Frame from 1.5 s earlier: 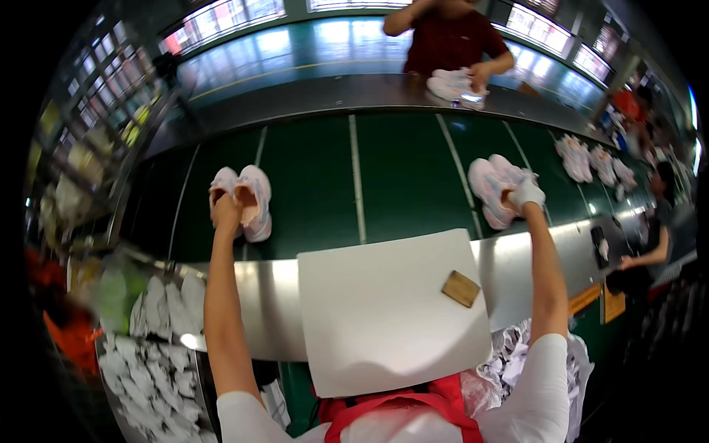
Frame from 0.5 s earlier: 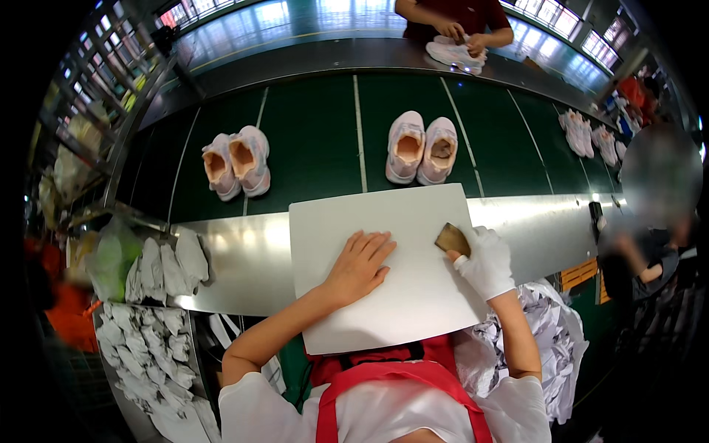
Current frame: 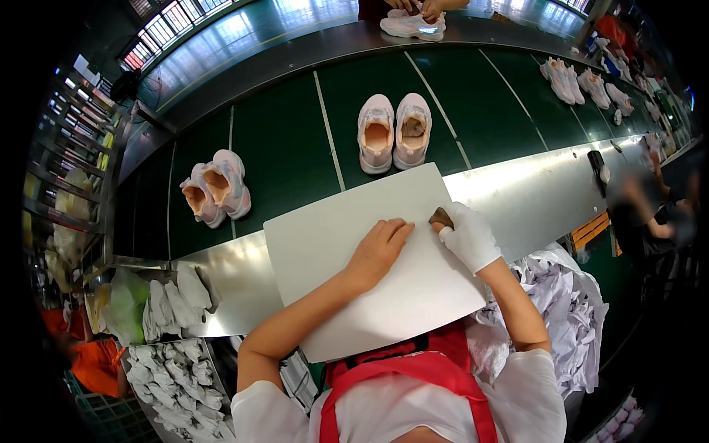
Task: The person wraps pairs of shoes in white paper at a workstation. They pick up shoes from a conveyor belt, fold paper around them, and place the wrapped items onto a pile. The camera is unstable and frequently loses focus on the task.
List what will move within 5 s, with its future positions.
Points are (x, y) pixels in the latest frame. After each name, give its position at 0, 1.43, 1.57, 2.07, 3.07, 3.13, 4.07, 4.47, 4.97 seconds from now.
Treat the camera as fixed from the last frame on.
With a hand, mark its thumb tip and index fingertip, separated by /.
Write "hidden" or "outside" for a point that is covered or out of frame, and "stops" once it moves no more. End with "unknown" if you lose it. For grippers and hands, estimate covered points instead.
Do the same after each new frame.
pale pink sneaker: (376, 134) (376, 134) (376, 134) (376, 134) (376, 134) (376, 134) (404, 125) stops
white paper sheet: (374, 261) (320, 296) (325, 300) (419, 204) (403, 200) (388, 189) (429, 138) (408, 129) hidden
left hand: (401, 244)/(410, 232) (377, 233)/(365, 211) (406, 262)/(373, 183) (418, 270)/(378, 178) (410, 222)/(391, 172) (397, 209)/(375, 175) (402, 114)/(397, 101) (411, 111)/(407, 110) (416, 127)/(415, 110)
right hand: (436, 225)/(439, 212) (421, 331)/(474, 181) (412, 269)/(441, 190) (428, 174)/(441, 132) (410, 227)/(407, 200) (399, 224)/(399, 180) (438, 165)/(442, 142) (405, 137)/(409, 135) (424, 117)/(428, 110)

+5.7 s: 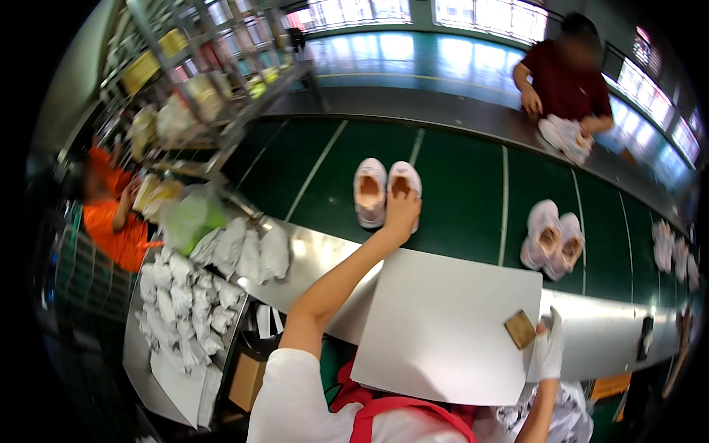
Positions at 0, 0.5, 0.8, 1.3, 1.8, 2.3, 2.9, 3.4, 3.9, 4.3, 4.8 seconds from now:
pale pink sneaker: (403, 194) (441, 205) stops
small brown block: (520, 329) (520, 329) (520, 329) (520, 329) (520, 329) (520, 329) (520, 329) (521, 325) (520, 319) (530, 326) (504, 334)
white sack of paper scraps: (539, 440) (539, 440) (539, 440) (539, 440) outside (547, 430) (557, 438) stops
left hand: (412, 210)/(414, 200) (395, 278)/(385, 263) (410, 273)/(397, 233) (461, 343)/(484, 329) (477, 419)/(486, 417) (504, 383)/(499, 380) (507, 398)/(516, 396) (482, 341)/(489, 337) (482, 327)/(495, 321) (477, 319)/(480, 321) (476, 317)/(483, 314)
right hand: (538, 325)/(548, 310) (523, 334)/(521, 333) (550, 354)/(569, 338) outside (575, 423)/(593, 411) (622, 392)/(618, 394) (583, 440)/(594, 442) (531, 338)/(549, 320) (517, 325)/(524, 312) (517, 330)/(523, 316) (595, 419)/(607, 426)

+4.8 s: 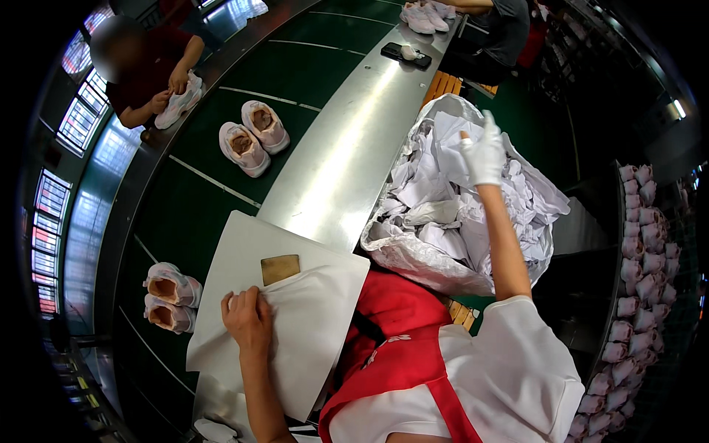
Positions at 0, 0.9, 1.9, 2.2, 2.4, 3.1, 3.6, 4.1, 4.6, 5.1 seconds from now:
white paper sheet: (277, 327) (306, 331) (281, 345) (284, 336) (262, 341) (259, 347) (240, 241) (229, 237) (241, 307) (251, 298)
lavender-white paper scrap: (454, 150) (340, 269) (400, 274) (253, 265) (250, 258) hidden hidden hidden hidden hidden
lavender-white paper scrap: hidden (449, 154) (276, 179) (222, 307) (202, 309) (186, 270) (178, 247) (174, 233) (207, 303) (202, 286)
left hand: (258, 296)/(257, 288) (306, 298)/(287, 293) (350, 336)/(319, 340) (229, 319)/(215, 328) (200, 331)/(187, 334) (192, 351)/(167, 322) (257, 329)/(203, 314) (234, 318)/(225, 320) (173, 318)/(203, 275) (213, 272)/(217, 259)
right hand: (460, 139)/(479, 121) (416, 215)/(413, 194) (305, 164)/(299, 141) (227, 316)/(224, 307) (206, 297)/(196, 287) (251, 379)/(211, 333) (207, 235)/(216, 199) (209, 216)/(211, 180) (263, 354)/(253, 358) (253, 339)/(244, 336)

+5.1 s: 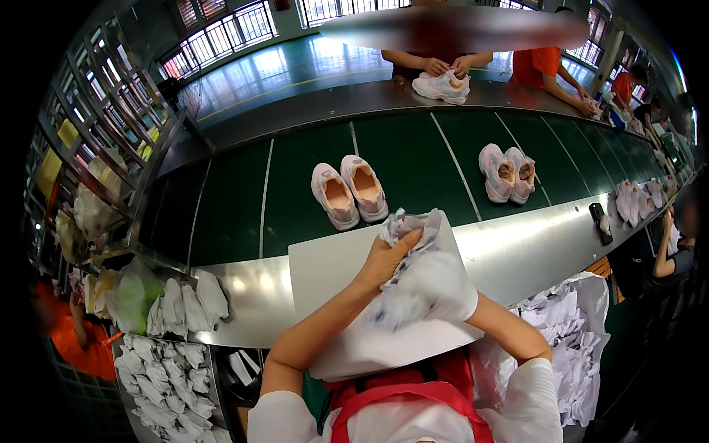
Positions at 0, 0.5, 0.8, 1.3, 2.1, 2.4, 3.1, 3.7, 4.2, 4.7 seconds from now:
pale pink sneaker: (335, 196) (335, 196) (335, 196) (335, 196) (335, 196) (335, 196) (349, 183) (376, 185) stops
pale pink sneaker: (363, 188) (363, 188) (363, 188) (363, 188) (384, 188) (384, 189) (404, 177) stops
small brown block: (443, 280) (443, 280) (443, 280) (443, 280) (443, 280) (443, 280) (443, 280) (443, 280) (453, 264) (447, 267)
white paper sheet: (408, 271) (401, 237) (377, 220) (352, 224) (377, 183) hidden hidden hidden hidden hidden
white paper sheet: (371, 305) (371, 305) (371, 305) (371, 305) (371, 305) (371, 305) (371, 305) (371, 305) (371, 305) (399, 315)
left hand: (419, 230)/(421, 224) (397, 228)/(393, 203) (394, 213)/(378, 200) (341, 175)/(345, 197) (376, 164)/(377, 163) (383, 174)/(381, 165) (376, 193)/(363, 165) (337, 268)/(315, 237) (410, 290)/(423, 276) (402, 277)/(403, 281)
right hand: (402, 300)/(399, 292) (399, 248)/(411, 215) (376, 257)/(394, 211) (358, 255)/(363, 223) (380, 196)/(386, 190) (386, 187)/(392, 179) (425, 195)/(437, 173) (452, 264)/(468, 242) (450, 267)/(453, 258) (445, 273)/(449, 256)

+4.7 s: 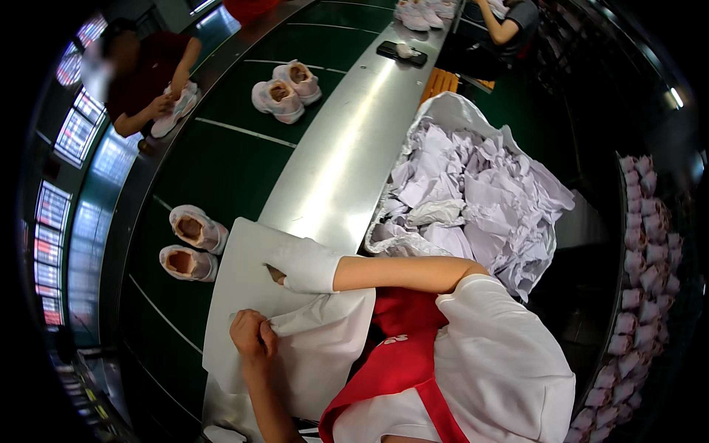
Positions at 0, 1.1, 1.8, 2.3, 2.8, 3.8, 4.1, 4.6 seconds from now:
small brown block: (277, 274) (292, 278) stops
white paper sheet: (299, 338) (319, 349) (316, 360) (320, 361) (318, 359) (218, 372) (251, 387) (226, 304)
lavender-white paper scrap: (434, 161) (437, 154) (311, 314) (313, 313) (310, 314) (171, 374) hidden hidden
crumpled white paper wad: (435, 213) (435, 213) (426, 223) (440, 172) (451, 168) hidden hidden hidden
left hand: (261, 320)/(264, 323) (296, 331)/(296, 331) (297, 344)/(294, 343) (295, 334)/(300, 321) (292, 337)/(296, 325) (190, 352)/(178, 348) (186, 353)/(156, 322) (268, 324)/(222, 301)
right hand: (284, 275)/(274, 257) (466, 172)/(452, 153) (444, 219)/(442, 206) (451, 176)/(449, 172) (447, 206)/(437, 189) (215, 354)/(162, 240) (250, 397)/(195, 332) (226, 349)/(201, 305)

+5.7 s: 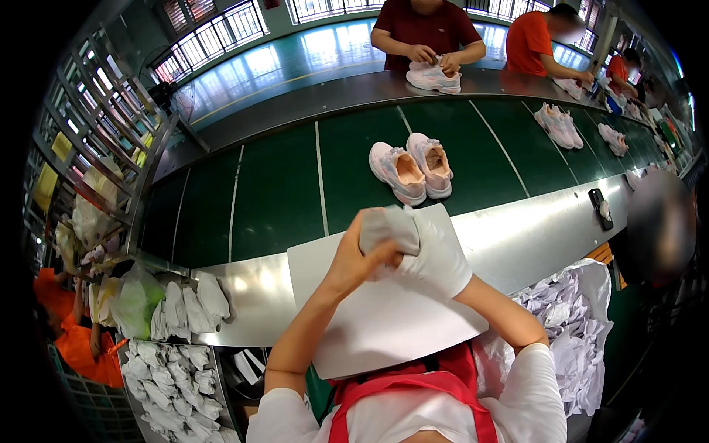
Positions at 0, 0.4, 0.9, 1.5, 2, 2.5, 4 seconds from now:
pale pink sneaker: (398, 173) (398, 173) (398, 173) (395, 180) (404, 177) (424, 172) (445, 193)
small brown block: (452, 273) (452, 273) (452, 273) (452, 273) (452, 273) (452, 273) (455, 251)
white paper sheet: (390, 233) (363, 219) (394, 177) (398, 173) hidden hidden hidden
left hand: (387, 232)/(383, 212) (336, 195)/(348, 182) (362, 147)/(387, 154) (396, 157)/(395, 159) (407, 170)/(408, 160) (420, 156)/(414, 147) (398, 273)/(406, 275)
right hand: (389, 257)/(398, 210) (359, 257)/(369, 203) (405, 204)/(413, 180) (400, 182)/(405, 176) (412, 161)/(412, 145) (420, 163)/(419, 156) (444, 261)/(448, 250)

